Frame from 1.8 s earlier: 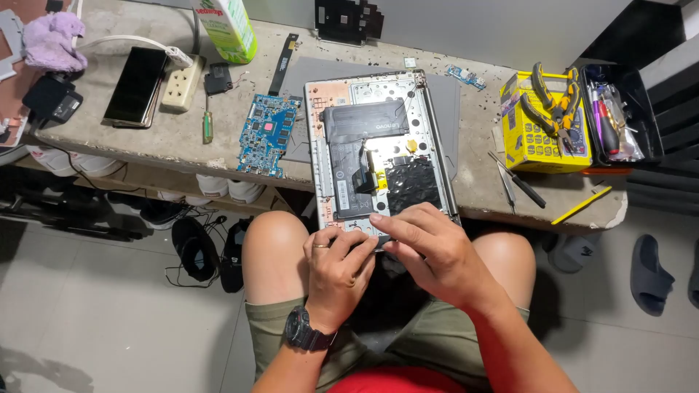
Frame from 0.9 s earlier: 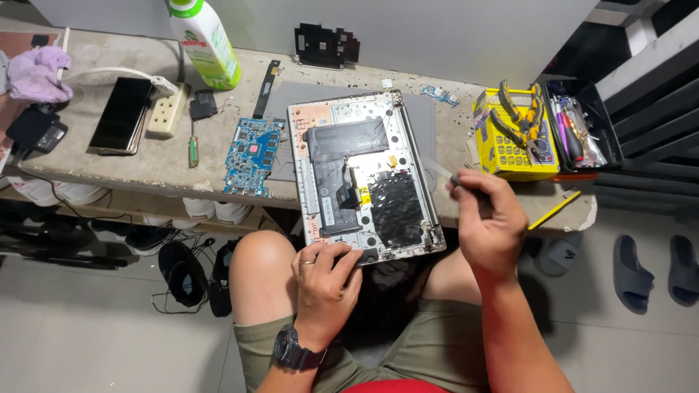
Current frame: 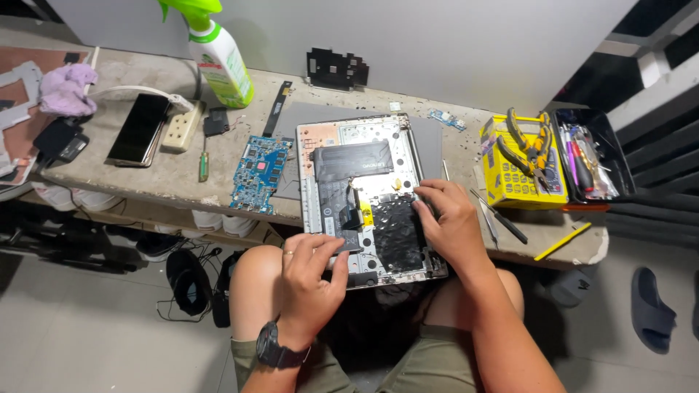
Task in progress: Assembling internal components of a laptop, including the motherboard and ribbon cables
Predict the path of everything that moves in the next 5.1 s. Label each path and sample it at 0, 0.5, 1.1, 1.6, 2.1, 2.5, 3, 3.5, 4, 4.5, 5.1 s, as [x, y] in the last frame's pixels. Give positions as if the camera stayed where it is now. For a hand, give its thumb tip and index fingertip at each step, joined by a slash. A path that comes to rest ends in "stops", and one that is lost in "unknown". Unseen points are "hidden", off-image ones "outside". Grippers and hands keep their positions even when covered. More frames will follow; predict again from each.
blue motherboard with ribbon cable: [260, 172] [260, 172] [260, 172] [258, 171] [257, 169] [257, 169] [257, 170] [269, 150] [431, 195] [445, 214] [435, 220]
left hand: [343, 252]/[342, 244] [337, 225]/[336, 213] [239, 212]/[238, 202] [251, 210]/[242, 192] [257, 203]/[245, 201] [256, 202]/[248, 203] [253, 199]/[257, 212] [267, 208]/[270, 211] [419, 262]/[404, 243] [347, 248]/[346, 237] [351, 247]/[351, 238]
right hand: [418, 202]/[415, 191] [399, 181]/[398, 179] [425, 203]/[421, 192] [401, 230]/[397, 222] [391, 238]/[388, 229] [396, 234]/[391, 229] [397, 233]/[391, 227] [395, 232]/[392, 223] [446, 210]/[443, 192] [466, 222]/[469, 207] [453, 228]/[454, 208]

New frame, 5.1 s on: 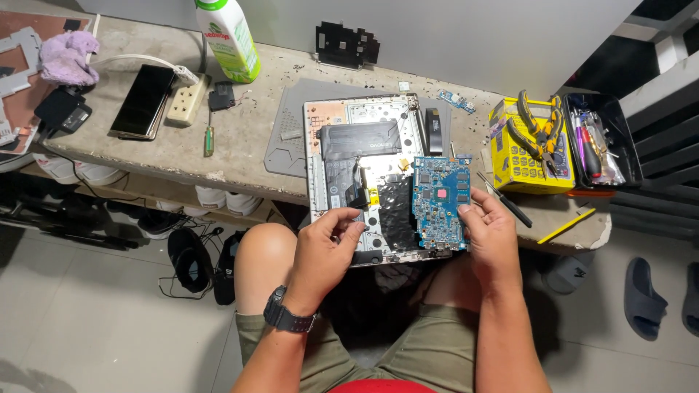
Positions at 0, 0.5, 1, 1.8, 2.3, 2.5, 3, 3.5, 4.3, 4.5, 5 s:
blue motherboard with ribbon cable: [441, 202] [436, 204] [428, 198] [408, 205] [399, 200] [397, 198] [407, 200] [410, 202] [403, 208] stops
left hand: [360, 224]/[359, 215] [359, 224]/[359, 215] [372, 236]/[378, 229] [387, 249]/[382, 250] [385, 253]/[379, 253] [385, 253]/[378, 253] [386, 254]/[381, 254] [382, 253]/[381, 254] [381, 252]/[380, 252] [381, 252]/[381, 250] [386, 253]/[386, 251]
right hand: [460, 209]/[462, 189] [458, 210]/[462, 189] [452, 205]/[456, 184] [433, 209]/[437, 193] [425, 206]/[430, 189] [422, 205]/[426, 189] [432, 204]/[434, 190] [435, 206]/[437, 192] [429, 214]/[426, 185] stops

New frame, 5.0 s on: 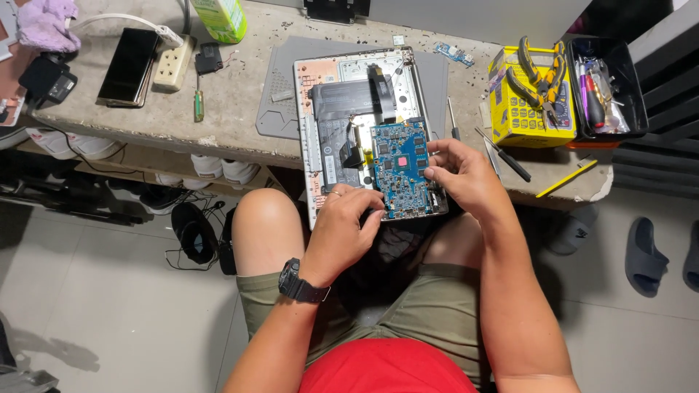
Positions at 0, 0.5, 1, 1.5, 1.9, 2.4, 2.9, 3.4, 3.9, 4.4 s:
left hand: [381, 213]/[381, 211] [383, 212]/[384, 210] [385, 212]/[383, 210] [358, 134]/[359, 131] [367, 138]/[374, 136] [364, 143]/[369, 133] [370, 131]/[371, 129] [366, 118]/[368, 118] [372, 123]/[370, 123] [383, 142]/[381, 140]
right hand: [426, 174]/[421, 149] [426, 176]/[426, 151] [430, 177]/[429, 155] [429, 179]/[427, 159] [430, 179]/[428, 158] [430, 181]/[431, 163] [429, 180]/[429, 162] [430, 182]/[427, 162] [430, 182]/[427, 162] [438, 142]/[439, 125]

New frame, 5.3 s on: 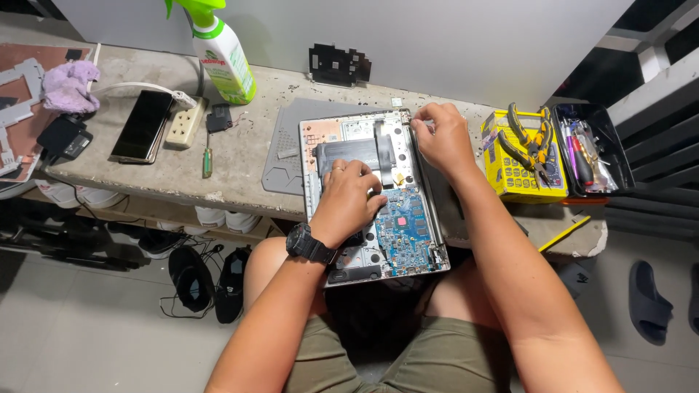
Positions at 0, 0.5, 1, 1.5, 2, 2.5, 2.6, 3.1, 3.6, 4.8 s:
black precision screwdriver: [445, 181] [445, 181] [445, 181] [445, 181] [445, 181] [445, 181] [445, 181] [445, 181] [445, 181] [459, 187]
left hand: [383, 199]/[376, 194] [382, 201]/[377, 197] [380, 200]/[376, 195] [383, 198]/[381, 194] [383, 199]/[379, 194] [382, 199]/[379, 194] [383, 198]/[379, 194] [383, 198]/[379, 194] [383, 200]/[379, 194] [403, 231]/[402, 220]
right hand: [415, 122]/[417, 121] [443, 201]/[441, 185] [439, 225]/[430, 212] [433, 212]/[409, 202] [435, 215]/[405, 207] [431, 216]/[417, 202] [429, 215]/[413, 201] [422, 216]/[413, 204] [441, 208]/[434, 199] [455, 208]/[455, 197]

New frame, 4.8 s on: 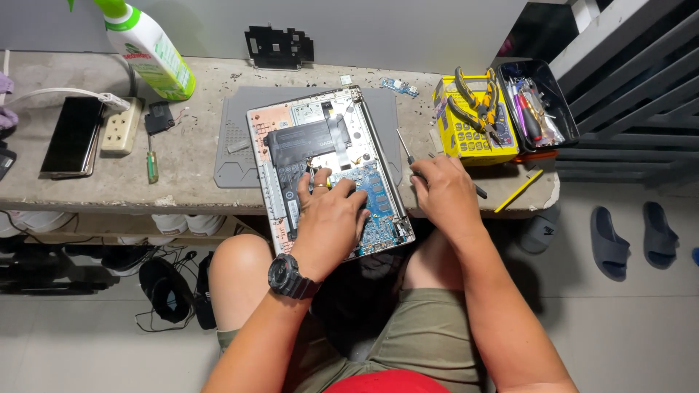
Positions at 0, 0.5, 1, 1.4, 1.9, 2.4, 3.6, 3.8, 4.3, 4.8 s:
black precision screwdriver: [410, 158] [417, 160] [419, 167] [405, 149] [391, 156] [382, 162] [382, 166] [385, 174] [383, 182] [422, 145]
left hand: [365, 211]/[362, 199] [360, 214]/[361, 200] [354, 219]/[353, 207] [352, 210]/[356, 202] [271, 194]/[267, 180] [280, 196]/[276, 182] [281, 202]/[279, 189] stops
right hand: [415, 181]/[414, 169] [426, 172]/[424, 159] [428, 163]/[433, 137] [397, 154]/[397, 151] [394, 163]/[389, 157] [388, 169]/[385, 165] [390, 171]/[387, 167] [387, 185]/[382, 176] [384, 186]/[377, 184] [430, 150]/[418, 154]

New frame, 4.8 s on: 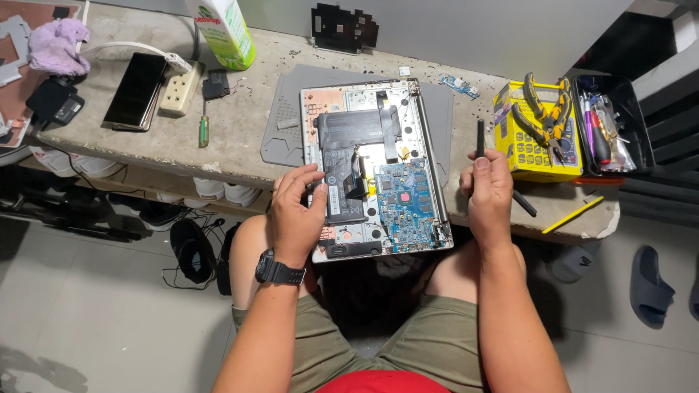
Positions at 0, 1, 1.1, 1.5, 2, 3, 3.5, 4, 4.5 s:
black precision screwdriver: [481, 151] [451, 158] [446, 157] [447, 158] [461, 160] [464, 152] stops
black and silver metal shield plate: [344, 28] [344, 28] [344, 28] [344, 28] [344, 28] [350, 34] [376, 30] [424, 181] [412, 187]
left hand: [323, 187]/[323, 177] [285, 175]/[286, 161] [280, 174]/[283, 161] [296, 175]/[295, 163] [295, 163]/[294, 151] [324, 40]/[311, 30] [347, 54]/[342, 44] [403, 212]/[408, 208] [380, 224]/[377, 203]
right hand: [486, 158]/[471, 160] [454, 172]/[455, 175] [449, 171]/[453, 167] [445, 171]/[454, 166] [455, 171]/[468, 166] [469, 169]/[469, 168] [466, 162]/[469, 162] [454, 176]/[452, 162] [435, 184]/[435, 165]

